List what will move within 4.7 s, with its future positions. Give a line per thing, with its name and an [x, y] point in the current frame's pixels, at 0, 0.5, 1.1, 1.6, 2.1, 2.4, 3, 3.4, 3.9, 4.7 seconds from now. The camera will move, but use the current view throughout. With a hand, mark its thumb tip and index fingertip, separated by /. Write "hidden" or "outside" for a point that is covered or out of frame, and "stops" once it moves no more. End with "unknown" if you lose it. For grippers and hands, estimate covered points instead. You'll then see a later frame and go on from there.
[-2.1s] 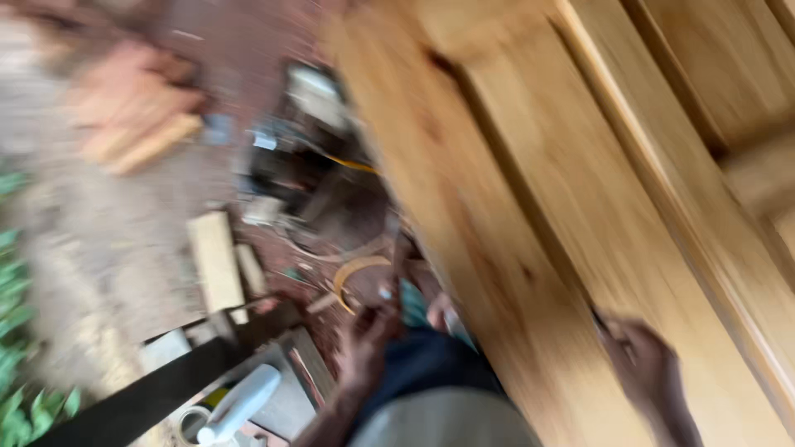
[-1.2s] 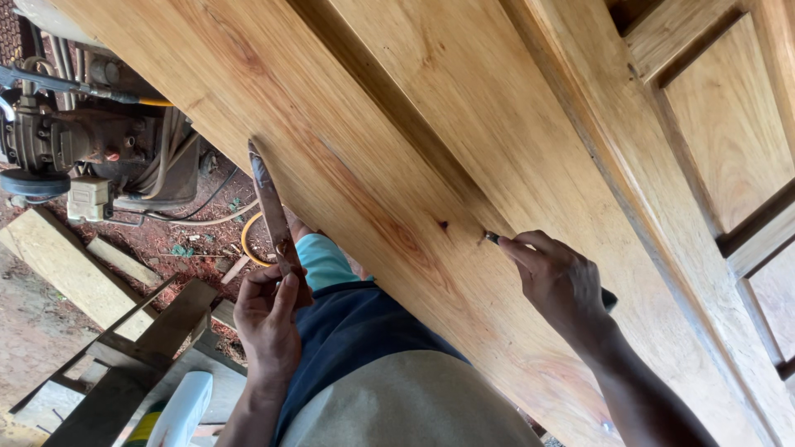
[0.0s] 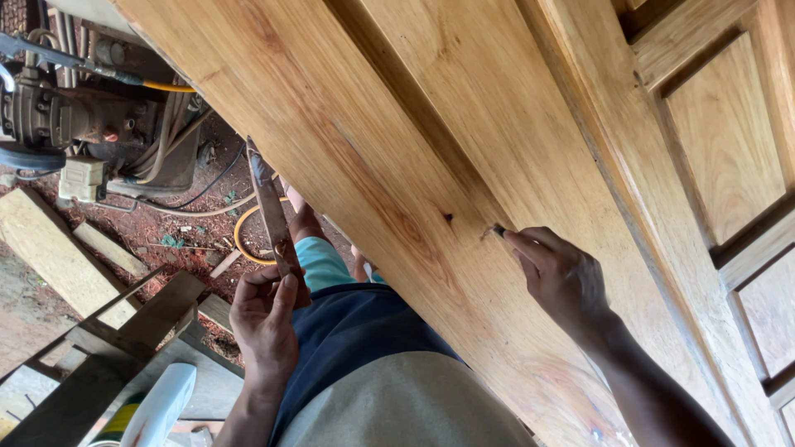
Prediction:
pointed flat blade with brown filler: [275, 220] [273, 232] [242, 177] [273, 91] [282, 79] [312, 89] [328, 68] [325, 50] [337, 53] [353, 56]
small chisel with black handle: [549, 261] [579, 220] [485, 273] [368, 193] [399, 150] [416, 138] [359, 127] [394, 117] [377, 117] [390, 113]
left hand: [288, 278]/[281, 274] [288, 291]/[282, 285] [256, 247]/[244, 242] [250, 157]/[250, 158] [264, 139]/[263, 141] [290, 150]/[291, 153] [298, 130]/[295, 130] [290, 101]/[296, 110] [293, 98]/[296, 106] [305, 108]/[306, 109]
right hand: [517, 249]/[507, 234] [532, 228]/[507, 222] [471, 257]/[465, 235] [342, 182]/[330, 159] [375, 136]/[372, 113] [398, 123]/[393, 110] [339, 119]/[326, 99] [373, 113]/[374, 83] [343, 109]/[337, 89] [370, 107]/[360, 80]

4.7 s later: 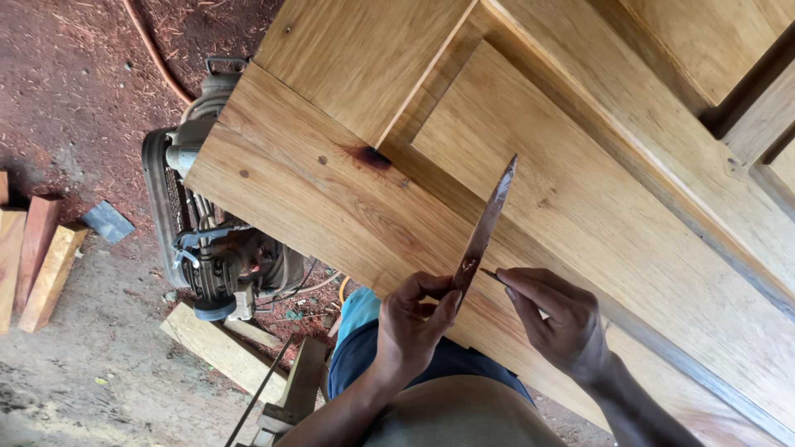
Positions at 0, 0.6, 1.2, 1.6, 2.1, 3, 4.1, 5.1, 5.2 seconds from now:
pointed flat blade with brown filler: [479, 240] [441, 231] [432, 232] [425, 233] [426, 234] [427, 237] [431, 245] [424, 250] [424, 250]
small chisel with black handle: [532, 297] [560, 244] [569, 239] [537, 270] [581, 231] [557, 280] [565, 242] [611, 185] [601, 177]
left hand: [456, 296]/[452, 289] [427, 289]/[423, 281] [419, 292]/[417, 281] [413, 293]/[411, 284] [415, 291]/[411, 282] [417, 294]/[414, 285] [426, 302]/[423, 293] [420, 307]/[416, 300] [421, 307]/[416, 300]
right hand: [510, 288]/[500, 274] [544, 230]/[533, 215] [531, 223]/[520, 212] [513, 230]/[515, 210] [545, 220]/[533, 206] [514, 247]/[515, 220] [534, 229]/[509, 219] [570, 189]/[545, 175] [555, 197]/[534, 197]

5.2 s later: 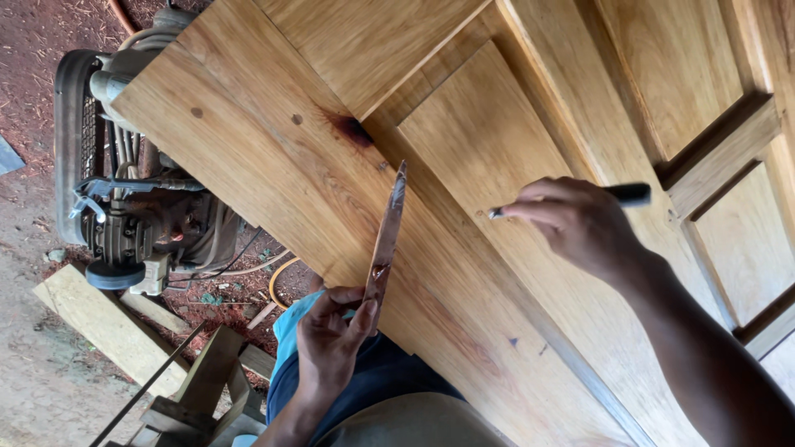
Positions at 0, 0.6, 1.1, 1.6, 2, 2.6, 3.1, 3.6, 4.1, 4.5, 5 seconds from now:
pointed flat blade with brown filler: [385, 245] [384, 250] [381, 250] [369, 248] [302, 239] [402, 291] [391, 256] [319, 207] [308, 206] [305, 205] [290, 231]
small chisel with black handle: [571, 202] [524, 198] [522, 250] [539, 276] [525, 357] [446, 388] [434, 355] [471, 221] [466, 214] [476, 232] [492, 260]
left hand: [371, 305]/[366, 296] [373, 310]/[368, 301] [369, 311]/[364, 300] [359, 310]/[356, 298] [301, 307]/[299, 290] [369, 344]/[371, 335] [360, 319]/[360, 311] [301, 272]/[305, 261] [290, 272]/[293, 262] [285, 272]/[287, 260] [279, 296]/[280, 282]
right hand: [525, 215]/[506, 210] [484, 220]/[461, 222] [487, 234]/[467, 222] [500, 260]/[483, 240] [498, 331]/[493, 302] [413, 365]/[407, 352] [411, 336]/[392, 317] [459, 205]/[445, 183] [453, 198]/[443, 179] [447, 215]/[444, 190] [447, 224]/[452, 197]

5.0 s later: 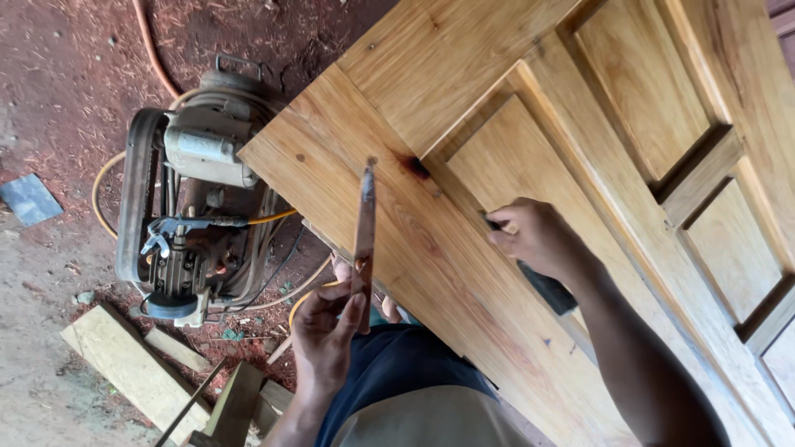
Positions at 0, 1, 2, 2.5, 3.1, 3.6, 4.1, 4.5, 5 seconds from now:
pointed flat blade with brown filler: [364, 246] [417, 355] [501, 324] [445, 341] [410, 360] [412, 360] [418, 356] stops
small chisel with black handle: [528, 263] [634, 370] [567, 401] [569, 319] [570, 302] [572, 323] [585, 376] [563, 314] [576, 314]
left hand: [359, 300]/[356, 289] [428, 412]/[415, 393] [499, 383]/[487, 373] [456, 391]/[444, 383] [431, 403]/[421, 395] [433, 405]/[423, 398] [435, 401]/[425, 395] stops
right hand: [488, 236]/[488, 214] [629, 348]/[627, 328] [537, 390]/[529, 383] [542, 327]/[529, 324] [540, 317]/[524, 323] [538, 326]/[524, 323] [538, 359]/[531, 351] [537, 327]/[526, 326] [545, 322]/[530, 328]

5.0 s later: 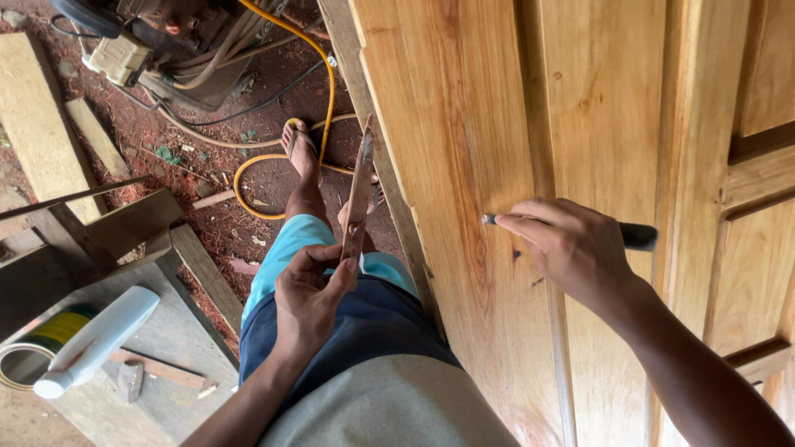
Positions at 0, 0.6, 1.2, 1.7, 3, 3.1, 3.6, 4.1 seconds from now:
pointed flat blade with brown filler: [359, 202] [359, 203] [373, 197] [387, 195] [438, 212] [440, 213] [362, 229] [347, 227]
small chisel with black handle: [570, 228] [558, 231] [527, 290] [560, 241] [468, 322] [468, 321] [558, 278] [559, 235]
left hand: [354, 260]/[344, 249] [352, 259]/[343, 249] [362, 259]/[353, 245] [374, 256]/[366, 243] [406, 283]/[397, 266] [408, 285]/[402, 268] [359, 288]/[351, 276] [349, 281]/[338, 270]
right hand: [526, 227]/[505, 227] [523, 236]/[502, 235] [493, 256]/[483, 237] [519, 238]/[504, 226] [439, 300]/[431, 274] [437, 302]/[429, 277] [533, 272]/[525, 257] [516, 238]/[499, 236]

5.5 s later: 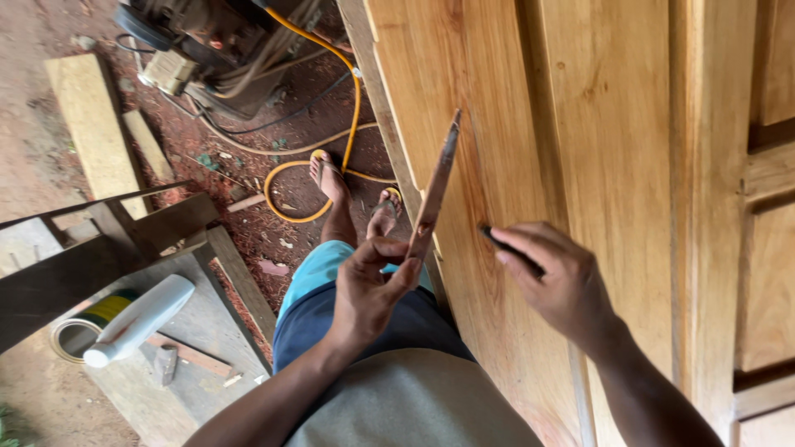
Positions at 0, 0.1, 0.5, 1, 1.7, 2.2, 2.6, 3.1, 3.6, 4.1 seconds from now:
pointed flat blade with brown filler: [435, 195] [436, 200] [445, 200] [377, 197] [371, 186] [373, 189] stops
small chisel with black handle: [534, 268] [509, 280] [490, 276] [560, 171] [568, 161] [539, 198] [531, 245] [557, 175] [566, 182] [541, 221]
left hand: [413, 263]/[405, 249] [418, 266]/[410, 253] [423, 266]/[416, 255] [372, 249]/[367, 247] [366, 243]/[361, 240] stops
right hand: [505, 255]/[495, 236] [479, 267]/[469, 248] [460, 261]/[447, 248] [517, 177]/[503, 164] [516, 165]/[492, 158] [503, 188]/[491, 159] [489, 206]/[489, 205] [515, 185]/[498, 174] [520, 183]/[499, 175] [510, 192]/[499, 174]

